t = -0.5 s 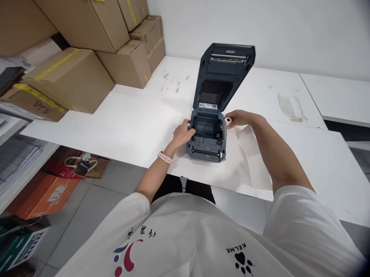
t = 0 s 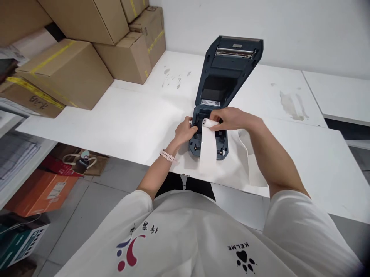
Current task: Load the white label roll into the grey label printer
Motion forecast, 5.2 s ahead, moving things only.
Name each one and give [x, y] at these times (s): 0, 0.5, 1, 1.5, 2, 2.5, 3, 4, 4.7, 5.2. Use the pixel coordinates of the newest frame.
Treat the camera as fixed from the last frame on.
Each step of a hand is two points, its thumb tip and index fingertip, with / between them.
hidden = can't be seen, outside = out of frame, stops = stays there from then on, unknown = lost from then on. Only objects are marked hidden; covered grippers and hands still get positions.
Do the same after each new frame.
grey label printer with hinged lid: [212, 105] [212, 105] [212, 105] [212, 104] [213, 106] [215, 129] [213, 128] [212, 130] [214, 105] [213, 104]
right hand: [211, 130]/[214, 125] [208, 142]/[202, 138] [203, 148]/[200, 146] [202, 149]/[199, 148] [275, 74]/[276, 56] [238, 123]/[230, 120] [220, 139]/[232, 121] [223, 139]/[234, 121] [247, 58]/[262, 33] [207, 131]/[199, 127]

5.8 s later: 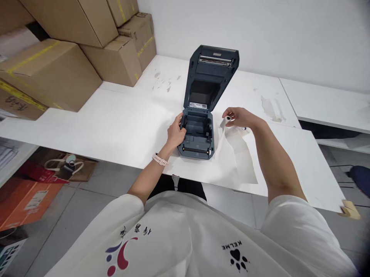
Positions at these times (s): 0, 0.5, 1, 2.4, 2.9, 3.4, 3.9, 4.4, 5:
grey label printer with hinged lid: [200, 108] [200, 107] [200, 107] [198, 106] [200, 108] [199, 132] [199, 135] stops
large white label roll: [243, 129] [243, 129] [226, 117] [197, 125] stops
left hand: [184, 131]/[184, 113] [183, 131]/[184, 113] [183, 131]/[184, 114] [186, 129]/[183, 118] [192, 149]/[179, 130] [183, 135]/[179, 127] [186, 139]/[180, 130] [197, 168]/[188, 172] [178, 152]/[175, 143]
right hand: [223, 126]/[223, 119] [249, 134]/[246, 119] [220, 125]/[219, 115] [189, 153]/[186, 144] unknown

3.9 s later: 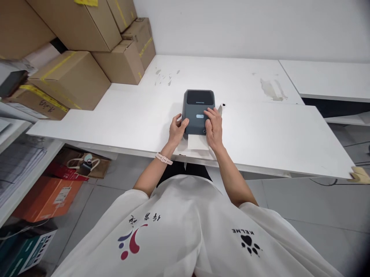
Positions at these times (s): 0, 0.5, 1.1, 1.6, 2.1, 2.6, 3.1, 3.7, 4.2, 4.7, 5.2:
grey label printer with hinged lid: [199, 112] [198, 115] [198, 115] [198, 116] [197, 114] [200, 101] [198, 87] stops
large white label roll: [197, 108] [197, 108] [197, 108] [197, 108] [197, 108] [197, 108] [197, 108] [199, 105] [245, 114] stops
small white label roll: [223, 106] [223, 106] [223, 106] [223, 106] [223, 106] [223, 106] [223, 106] [223, 106] [223, 106] [223, 106] [210, 99]
left hand: [188, 116]/[182, 112] [199, 140]/[192, 146] [181, 129]/[178, 123] [183, 127]/[181, 119] [180, 126]/[180, 119] [176, 108]/[181, 99] [184, 113]/[184, 100] stops
right hand: [208, 120]/[202, 111] [205, 122]/[200, 115] [204, 124]/[202, 116] [208, 129]/[213, 115] [208, 129]/[214, 115] [219, 110]/[223, 91] [218, 44]/[227, 17] [199, 113]/[192, 93] [240, 120]/[244, 107] [231, 105]/[222, 101] [212, 99]/[206, 100]

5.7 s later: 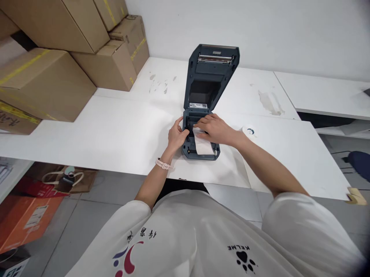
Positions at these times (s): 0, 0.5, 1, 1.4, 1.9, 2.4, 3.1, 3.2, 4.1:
grey label printer with hinged lid: [201, 108] [199, 107] [201, 107] [200, 107] [201, 106] [200, 106] [202, 108] [203, 107] [203, 134]
left hand: [186, 131]/[183, 117] [193, 130]/[186, 118] [192, 131]/[187, 118] [192, 131]/[186, 117] [192, 131]/[187, 117] [193, 130]/[186, 116] [195, 136]/[182, 123] [190, 140]/[180, 129] [197, 145]/[188, 135]
right hand: [199, 135]/[195, 129] [200, 155]/[195, 149] [201, 153]/[203, 157] [200, 154]/[204, 156] [202, 154]/[205, 157] [201, 155]/[205, 157] [247, 79]/[247, 69] [251, 59]/[232, 53] [210, 141]/[216, 125]

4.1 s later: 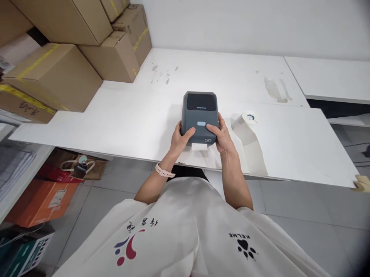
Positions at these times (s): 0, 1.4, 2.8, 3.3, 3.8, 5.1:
grey label printer with hinged lid: [200, 119] [199, 106] [200, 94] stops
large white label roll: [247, 121] [247, 121] [247, 121] [247, 121] [245, 107] [198, 112]
small white label roll: [197, 117] [197, 117] [225, 110] stops
left hand: [194, 127]/[186, 120] [180, 117]/[178, 110] [187, 119]/[182, 103] [186, 119]/[182, 102] [186, 119]/[183, 103] [188, 117]/[183, 103]
right hand: [206, 124]/[214, 110] [229, 85]/[246, 54] [228, 114]/[221, 110] [279, 133]/[287, 122] [233, 123]/[232, 109] [194, 133]/[189, 127]

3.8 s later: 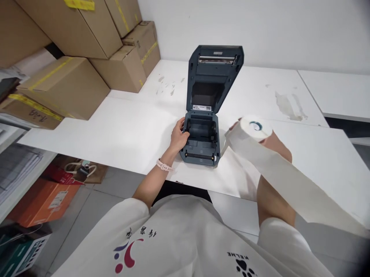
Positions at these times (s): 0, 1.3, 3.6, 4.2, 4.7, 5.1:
grey label printer with hinged lid: [203, 109] [202, 110] [202, 134] stops
large white label roll: [252, 131] [201, 129] hidden hidden hidden hidden
left hand: [187, 135]/[186, 117] [189, 133]/[186, 118] [183, 140]/[176, 134] [186, 151]/[179, 141] [200, 177]/[191, 189] [173, 152]/[178, 151]
right hand: [238, 148]/[238, 130] [194, 153]/[189, 145] [216, 146]/[207, 135] [216, 149]/[207, 142] [215, 149]/[206, 145] [202, 152]/[202, 145]

